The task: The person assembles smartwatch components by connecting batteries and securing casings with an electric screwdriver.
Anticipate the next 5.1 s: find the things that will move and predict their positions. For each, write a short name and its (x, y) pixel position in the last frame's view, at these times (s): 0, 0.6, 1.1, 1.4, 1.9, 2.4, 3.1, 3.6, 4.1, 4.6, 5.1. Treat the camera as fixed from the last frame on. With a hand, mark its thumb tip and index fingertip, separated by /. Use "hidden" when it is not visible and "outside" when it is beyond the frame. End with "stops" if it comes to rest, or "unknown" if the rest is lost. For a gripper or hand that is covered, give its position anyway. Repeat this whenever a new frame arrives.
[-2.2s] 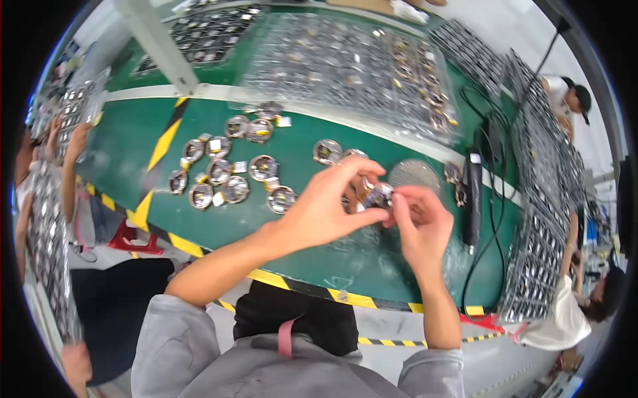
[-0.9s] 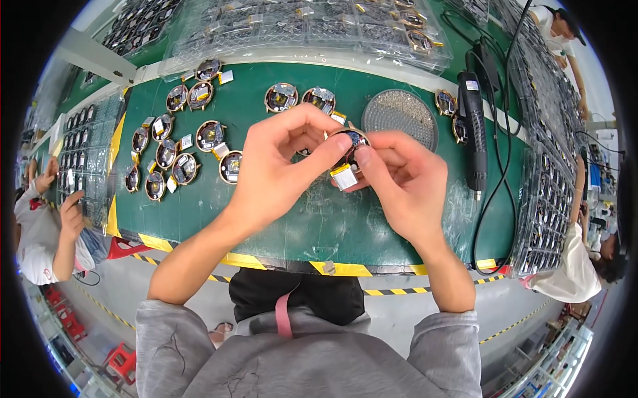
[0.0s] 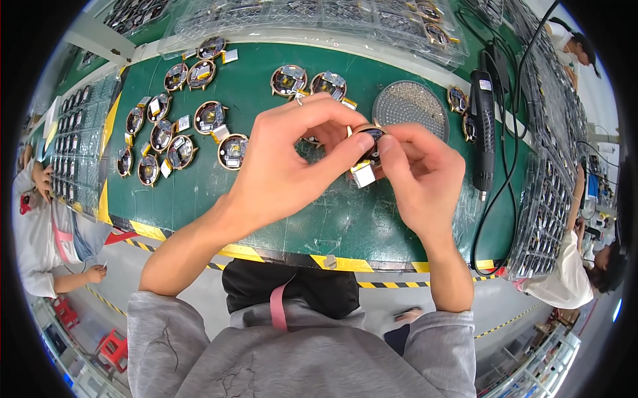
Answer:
left hand: (350, 145)/(360, 126) (352, 145)/(363, 131) (344, 159)/(378, 133) (343, 162)/(377, 133) (364, 150)/(372, 134) (356, 144)/(360, 121) (340, 132)/(354, 115) (350, 140)/(361, 127) (351, 137)/(353, 126) (348, 139)/(352, 124) (348, 142)/(351, 125)
right hand: (378, 142)/(372, 138) (380, 145)/(378, 146) (383, 141)/(381, 146) (382, 139)/(381, 145) (379, 141)/(380, 146) (380, 149)/(368, 138) (375, 142)/(364, 131) (390, 137)/(381, 130) (387, 131)/(373, 130) (386, 133)/(375, 139) (381, 137)/(370, 145)

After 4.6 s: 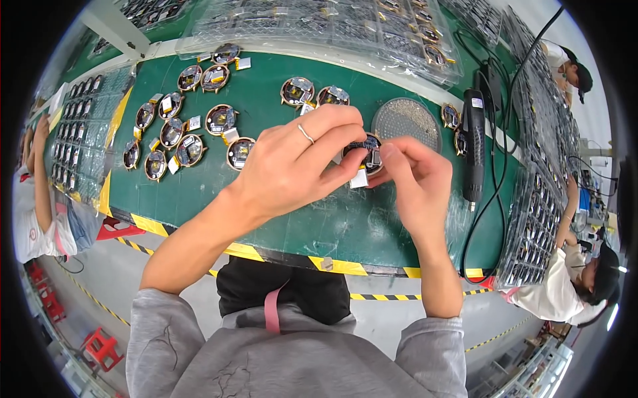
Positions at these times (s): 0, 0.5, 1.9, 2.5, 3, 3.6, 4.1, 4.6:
rose-gold smartwatch case with battery: (365, 154) (362, 158) (370, 155) (372, 151) (368, 156) (367, 160) (368, 161) (376, 161)
left hand: (349, 149)/(355, 135) (349, 151)/(354, 136) (350, 148)/(360, 140) (351, 147)/(360, 141) (359, 148)/(357, 140) (360, 154)/(359, 146) (358, 158)/(361, 148) (348, 147)/(373, 141)
right hand: (384, 144)/(373, 150) (379, 148)/(369, 155) (391, 153)/(374, 148) (392, 152)/(378, 140) (392, 156)/(376, 144) (389, 156)/(372, 148) (377, 158)/(371, 153) (385, 152)/(385, 152)

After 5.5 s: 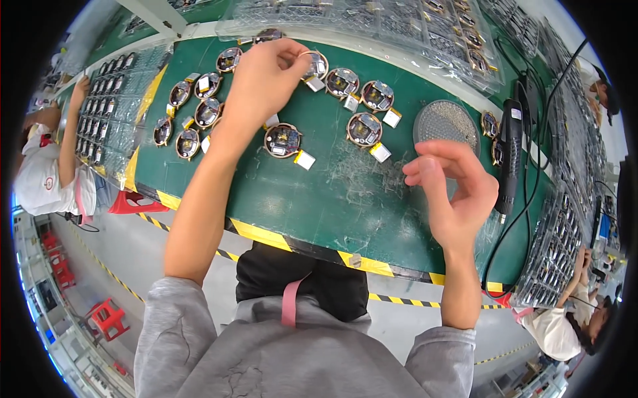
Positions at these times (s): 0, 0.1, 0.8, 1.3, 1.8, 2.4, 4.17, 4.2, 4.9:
rose-gold smartwatch case with battery: (377, 96) (377, 96) (382, 100) (387, 106) (389, 106) (411, 211) hidden hidden (411, 196)
black electric screwdriver: (509, 157) (509, 157) (510, 147) (524, 134) (560, 158) (561, 167) (527, 177) (527, 177) (516, 224)
left hand: (309, 58)/(303, 56) (312, 63)/(311, 55) (381, 108)/(382, 89) (381, 117)/(384, 100) (383, 118)/(381, 104) (399, 226)/(414, 208) unknown
right hand: (426, 157)/(422, 146) (426, 157)/(421, 148) (512, 133)/(521, 125) (515, 141)/(532, 137) (558, 143)/(570, 138) (535, 145)/(548, 124) (510, 145)/(536, 106) (509, 145)/(536, 107) (500, 198)/(539, 168)

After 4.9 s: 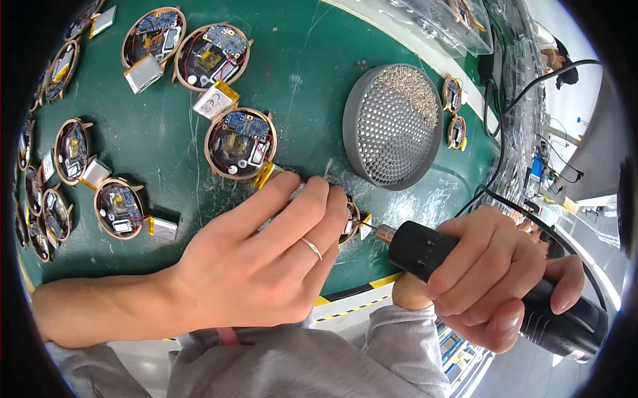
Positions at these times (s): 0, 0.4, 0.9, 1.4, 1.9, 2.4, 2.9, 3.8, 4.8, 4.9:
black electric screwdriver: (495, 287) (489, 283) (489, 286) (488, 287) (488, 285) (486, 285) (479, 291) (512, 254) (500, 269) (501, 270)
left hand: (319, 245)/(324, 213) (321, 246)/(328, 213) (318, 246)/(326, 214) (319, 245)/(326, 212) (318, 247)/(327, 213) (317, 247)/(328, 214) (313, 252)/(327, 219) (326, 248)/(344, 224) (323, 244)/(330, 241) (324, 245)/(330, 241)
right hand: (501, 324)/(561, 301) (491, 323)/(556, 298) (499, 325)/(557, 301) (499, 327)/(559, 301) (501, 324)/(557, 306) (500, 323)/(556, 301) (484, 336)/(544, 317) (544, 253)/(587, 210) (530, 283)/(571, 244) (529, 284)/(571, 244)

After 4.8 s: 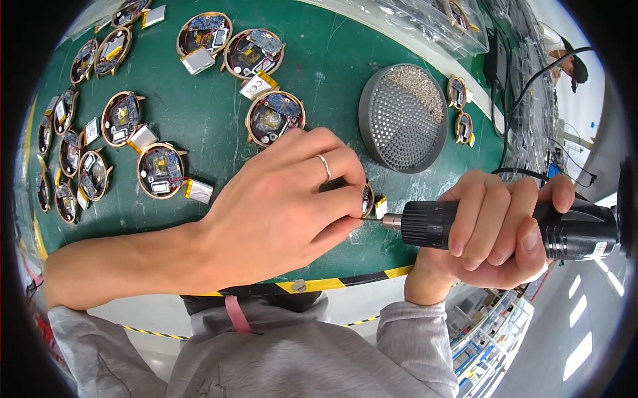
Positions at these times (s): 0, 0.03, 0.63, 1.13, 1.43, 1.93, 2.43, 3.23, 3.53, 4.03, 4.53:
black electric screwdriver: (501, 228) (502, 228) (486, 245) (470, 243) (446, 227) (453, 221) (486, 209) (507, 220) (502, 220) (495, 234) (464, 254)
left hand: (341, 222)/(347, 214) (341, 222)/(347, 215) (330, 232)/(356, 185) (327, 223)/(350, 182) (327, 220)/(349, 182) (329, 225)/(350, 186) (343, 228)/(359, 202) (346, 219)/(343, 214) (345, 220)/(341, 213) (340, 224)/(362, 190) (329, 225)/(356, 188)
right hand: (533, 241)/(565, 196) (531, 242)/(565, 196) (518, 260)/(563, 229) (505, 263)/(552, 236) (487, 254)/(529, 230) (491, 233)/(525, 206) (532, 200)/(550, 157) (547, 217)/(575, 169) (549, 217)/(569, 186) (535, 245)/(568, 205) (495, 283)/(552, 254)

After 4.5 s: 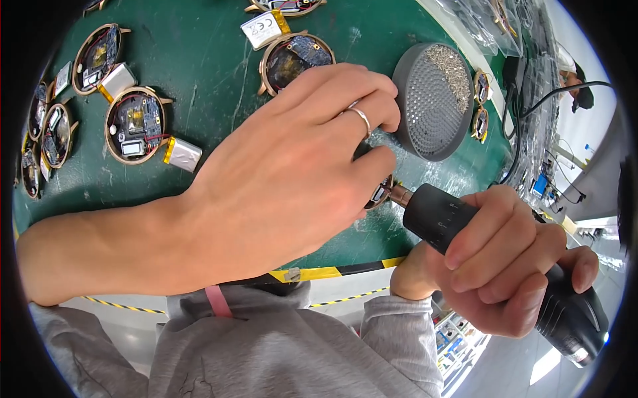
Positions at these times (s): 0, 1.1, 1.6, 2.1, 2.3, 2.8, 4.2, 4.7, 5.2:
rose-gold smartwatch case with battery: (374, 187) hidden (375, 190) (376, 190) (376, 190) (376, 190) (371, 187) (369, 185) (372, 226)
black electric screwdriver: (506, 264) (501, 255) (517, 247) (512, 244) (510, 245) (494, 290) (378, 338) (540, 276) (558, 222)
left hand: (333, 208)/(375, 168) (343, 202)/(368, 170) (338, 210)/(375, 172) (338, 208)/(373, 170) (338, 206)/(372, 169) (340, 208)/(374, 170) (327, 200)/(384, 169) (345, 206)/(383, 166) (359, 236)/(386, 210)
right hand: (531, 296)/(589, 276) (534, 288)/(580, 282) (549, 270)/(588, 249) (540, 276)/(586, 246) (539, 274)/(586, 246) (493, 318)/(555, 318) (339, 303)/(343, 359) (536, 274)/(578, 256) (570, 224)/(580, 223)

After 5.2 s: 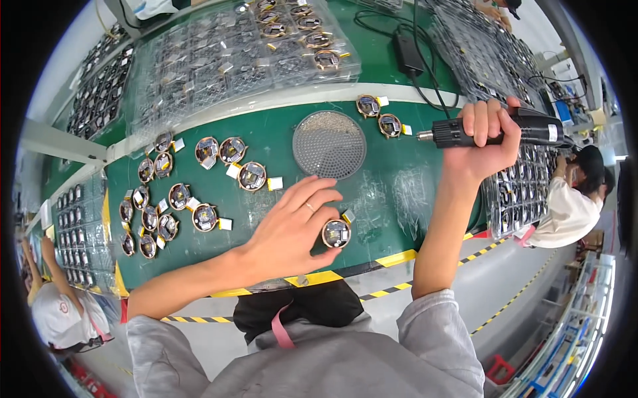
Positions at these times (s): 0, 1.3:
rose-gold smartwatch case with battery: (252, 176) (310, 216)
black electric screwdriver: (493, 130) (440, 129)
left hand: (336, 245)/(335, 220) (302, 236)/(305, 218)
right hand: (507, 119)/(515, 105) (417, 117)/(423, 80)

